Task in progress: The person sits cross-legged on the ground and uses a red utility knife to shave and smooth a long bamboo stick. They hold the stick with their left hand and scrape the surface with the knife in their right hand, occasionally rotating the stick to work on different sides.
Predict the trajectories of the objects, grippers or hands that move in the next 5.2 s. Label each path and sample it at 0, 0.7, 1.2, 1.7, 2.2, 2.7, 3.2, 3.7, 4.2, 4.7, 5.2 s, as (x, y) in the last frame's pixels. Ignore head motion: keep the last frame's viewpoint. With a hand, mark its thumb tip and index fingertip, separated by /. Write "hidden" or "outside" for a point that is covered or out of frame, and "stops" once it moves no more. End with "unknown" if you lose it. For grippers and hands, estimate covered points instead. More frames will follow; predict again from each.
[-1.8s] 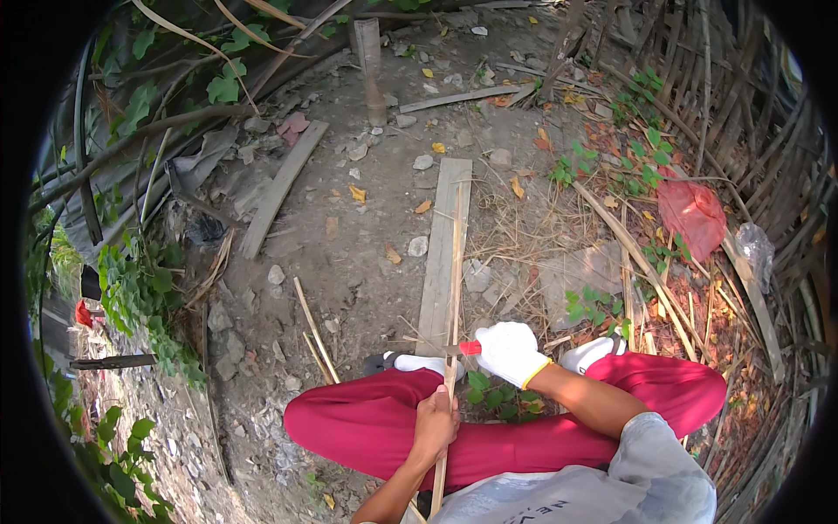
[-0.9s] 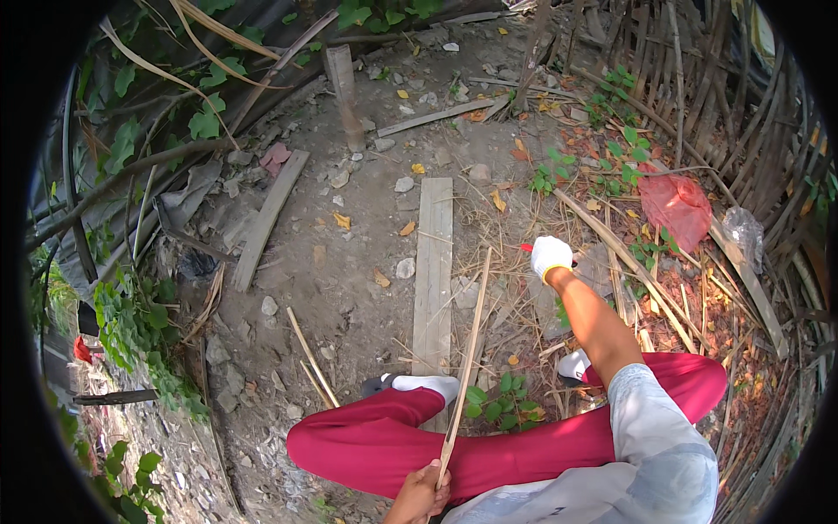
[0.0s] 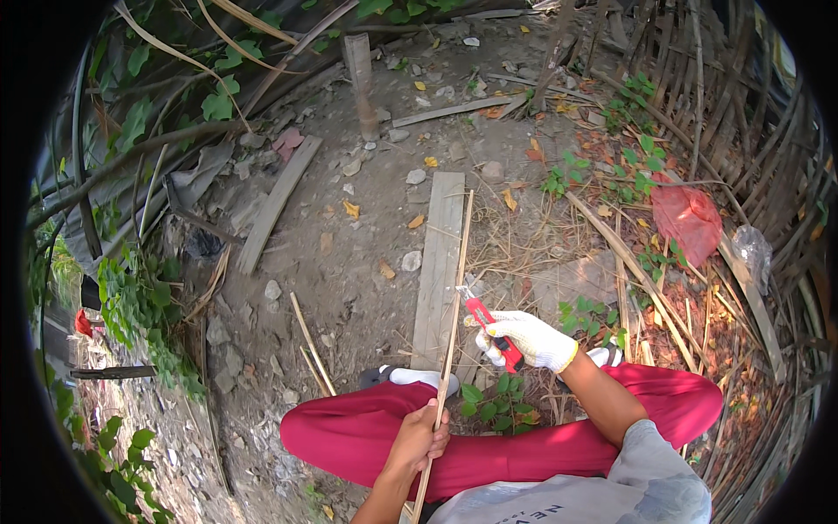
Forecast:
long split bamboo stick: (446, 364) (443, 361) (446, 382) (447, 384) (446, 357) (461, 384) (440, 378) (453, 372) (455, 380) (464, 387) (443, 362)
red utility knife: (487, 322) (465, 348) (471, 316) (545, 245) (468, 356) (493, 303) (514, 286) (476, 343) (478, 323) (556, 266) (463, 358)
left hand: (432, 398)/(445, 419) (431, 395)/(442, 416) (436, 411)/(445, 433) (420, 451)/(429, 473) (434, 390)/(444, 412) (446, 424)/(457, 450) (424, 434)/(435, 455) (441, 405)/(444, 428) (448, 420)/(452, 443) (427, 469)/(432, 482) (437, 391)/(439, 413)
right hand: (489, 323)/(476, 329) (464, 355)/(474, 345) (469, 326)/(483, 326) (538, 250)/(548, 263) (466, 363)/(480, 357) (487, 307)/(505, 312) (516, 290)/(520, 299) (473, 349)/(490, 348) (482, 332)/(497, 333) (552, 268)/(560, 282) (460, 366)/(476, 365)

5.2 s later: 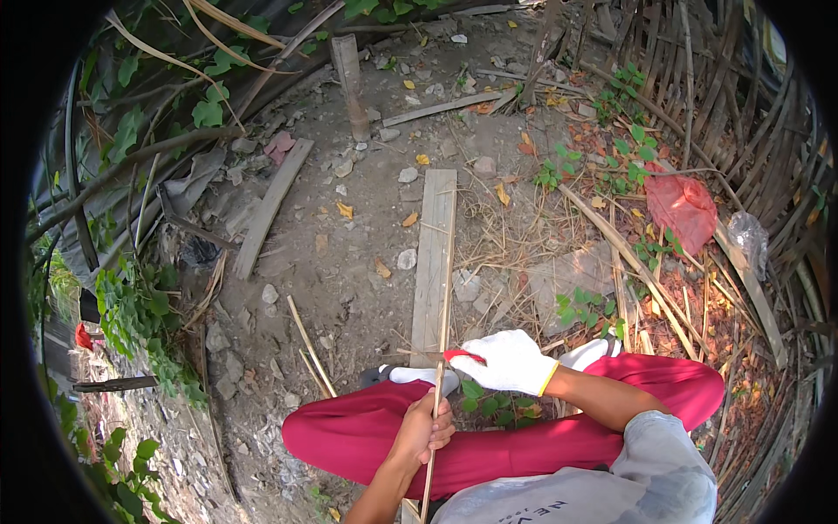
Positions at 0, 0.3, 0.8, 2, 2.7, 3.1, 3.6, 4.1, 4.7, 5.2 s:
long split bamboo stick: (441, 358) (432, 369) (476, 381) (431, 372) (450, 356) (441, 364) (489, 388) (442, 360) (449, 372) (454, 398)
red utility knife: (461, 354) (451, 356) (513, 285) (452, 354) (472, 349) (462, 341) (545, 251) (478, 325) (471, 321) (483, 290)
left hand: (436, 387)/(439, 409) (427, 395)/(434, 415) (454, 430)/(460, 453) (430, 405)/(445, 426) (437, 395)/(448, 419) (438, 408)/(451, 430) (446, 468)/(451, 483) (430, 404)/(443, 426) (441, 408)/(451, 426) (438, 456)/(447, 474)
right hand: (458, 361)/(474, 360) (448, 364)/(465, 360) (510, 291)/(524, 302) (452, 356)/(469, 351) (471, 359)/(480, 352) (468, 337)/(481, 335) (536, 252)/(546, 267) (480, 328)/(484, 327) (467, 332)/(484, 332) (478, 295)/(493, 301)

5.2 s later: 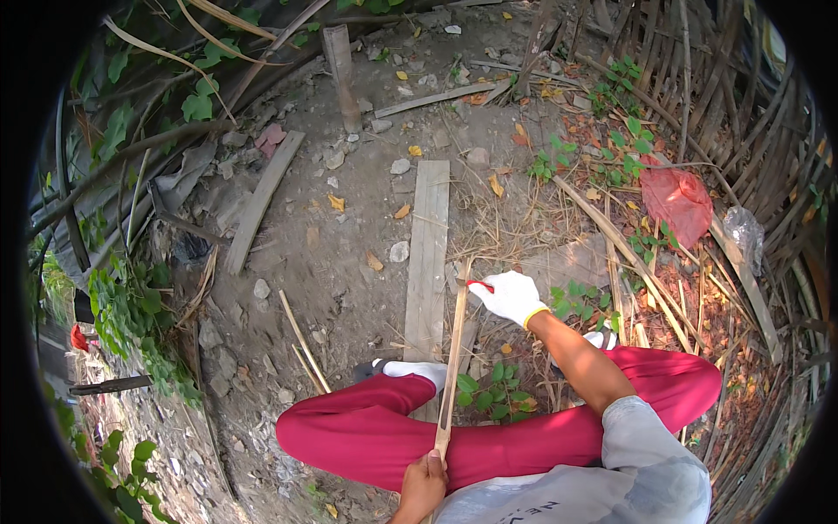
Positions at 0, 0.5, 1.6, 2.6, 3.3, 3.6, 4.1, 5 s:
long split bamboo stick: (449, 393) (444, 383) (442, 357) (446, 354) (452, 354) (442, 360) (462, 382) (441, 348)
red utility knife: (478, 283) (519, 277) (462, 346) (463, 316) (472, 349) (462, 345) (494, 277) (463, 345)
left hand: (433, 452)/(443, 470) (418, 461)/(433, 475) (462, 414)/(447, 413) (435, 396)/(450, 415) (446, 387)/(450, 406) (440, 396)/(445, 410) (454, 433)/(455, 448) (439, 378)/(446, 396)
right hand: (473, 288)/(488, 294) (510, 281)/(523, 289) (464, 345)/(480, 341) (470, 322)/(479, 328) (469, 357)/(492, 354) (458, 356)/(481, 351) (493, 275)/(509, 282) (461, 355)/(476, 350)

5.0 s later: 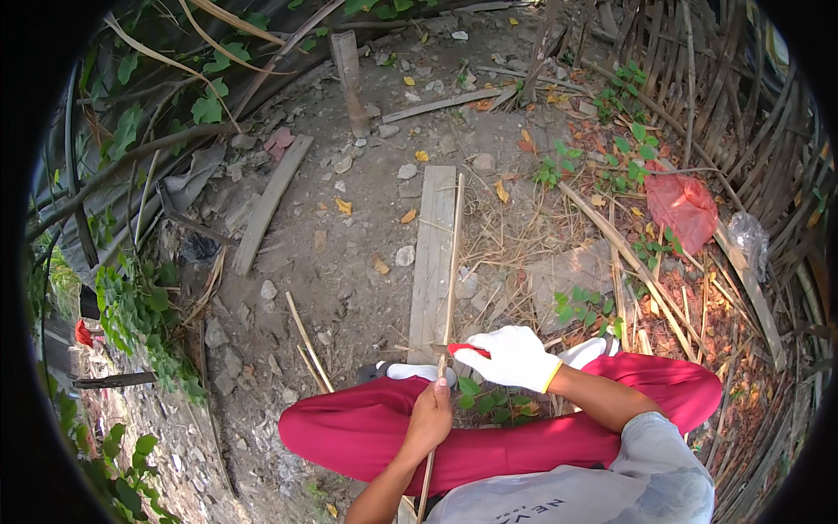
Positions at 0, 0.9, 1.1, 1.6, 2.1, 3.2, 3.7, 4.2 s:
long split bamboo stick: (444, 351) (429, 362) (433, 354) (453, 327) (440, 338) (443, 356) (444, 360) (429, 365)
red utility knife: (465, 348) (536, 268) (492, 289) (483, 334) (501, 307) (468, 345) (469, 320) (448, 330)
left hand: (442, 380)/(448, 398) (421, 449)/(418, 462) (430, 419)/(433, 435) (449, 401)/(447, 404) (443, 399)/(440, 400) (447, 382)/(445, 392) (446, 391)/(444, 400) (433, 400)/(434, 408)
right hand: (463, 358)/(478, 354) (533, 269)/(539, 289) (496, 289)/(499, 315) (483, 321)/(491, 323) (501, 310)/(510, 270) (468, 353)/(479, 346) (466, 328)/(478, 325) (448, 335)/(462, 333)

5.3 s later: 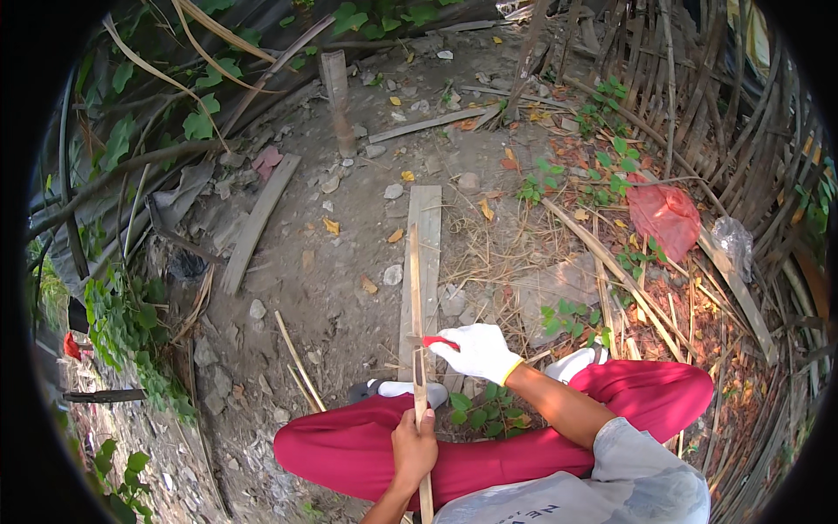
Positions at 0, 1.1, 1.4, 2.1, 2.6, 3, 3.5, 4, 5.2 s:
long split bamboo stick: (419, 372) (435, 408) (390, 377) (348, 377) (344, 381) (345, 378) (398, 369) (426, 363) (413, 394)
red utility knife: (436, 341) (530, 261) (541, 292) (579, 242) (589, 234) (592, 232) (433, 371) (441, 378) (424, 329)
left hand: (429, 411)/(427, 421) (428, 480)/(431, 484) (401, 449)/(405, 458) (373, 442)/(378, 454) (369, 442)/(376, 453) (368, 441)/(375, 453) (418, 416)/(417, 421) (430, 408)/(434, 423) (420, 429)/(427, 449)
right hand: (436, 347)/(446, 342) (527, 261)/(542, 270) (538, 295)/(550, 300) (579, 249)/(582, 249) (589, 242)/(591, 239) (591, 242)/(592, 237) (438, 379)/(438, 361) (444, 386)/(452, 373) (420, 337)/(436, 334)

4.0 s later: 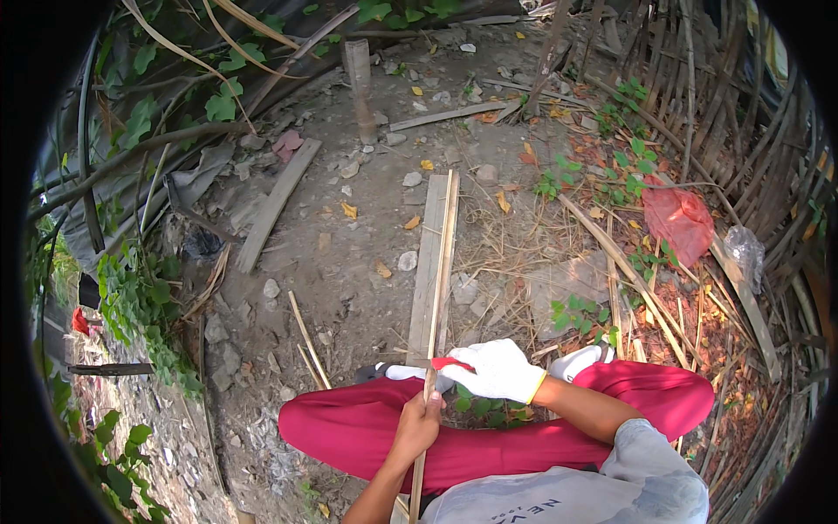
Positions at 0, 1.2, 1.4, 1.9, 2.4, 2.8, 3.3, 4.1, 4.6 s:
long split bamboo stick: (435, 347) (419, 377) (438, 381) (452, 397) (441, 363) (444, 346) (447, 342) (443, 361) (452, 376)
red utility knife: (448, 363) (434, 314) (457, 289) (487, 273) (545, 265) (469, 332) (467, 331) (463, 320) (488, 277)
left hand: (435, 392)/(438, 408) (424, 413)/(429, 434) (438, 420)/(440, 440) (447, 452)/(444, 471) (433, 433)/(433, 453) (447, 379)/(447, 399) (454, 365)/(448, 378) (447, 377)/(438, 385) (445, 426)/(436, 435)
right hand: (451, 371)/(459, 359) (431, 322)/(446, 320) (452, 300)/(467, 304) (485, 274)/(505, 280) (539, 269)/(550, 280) (472, 342)/(490, 336) (475, 338)/(485, 338) (477, 324)/(483, 323) (504, 280)/(507, 280)

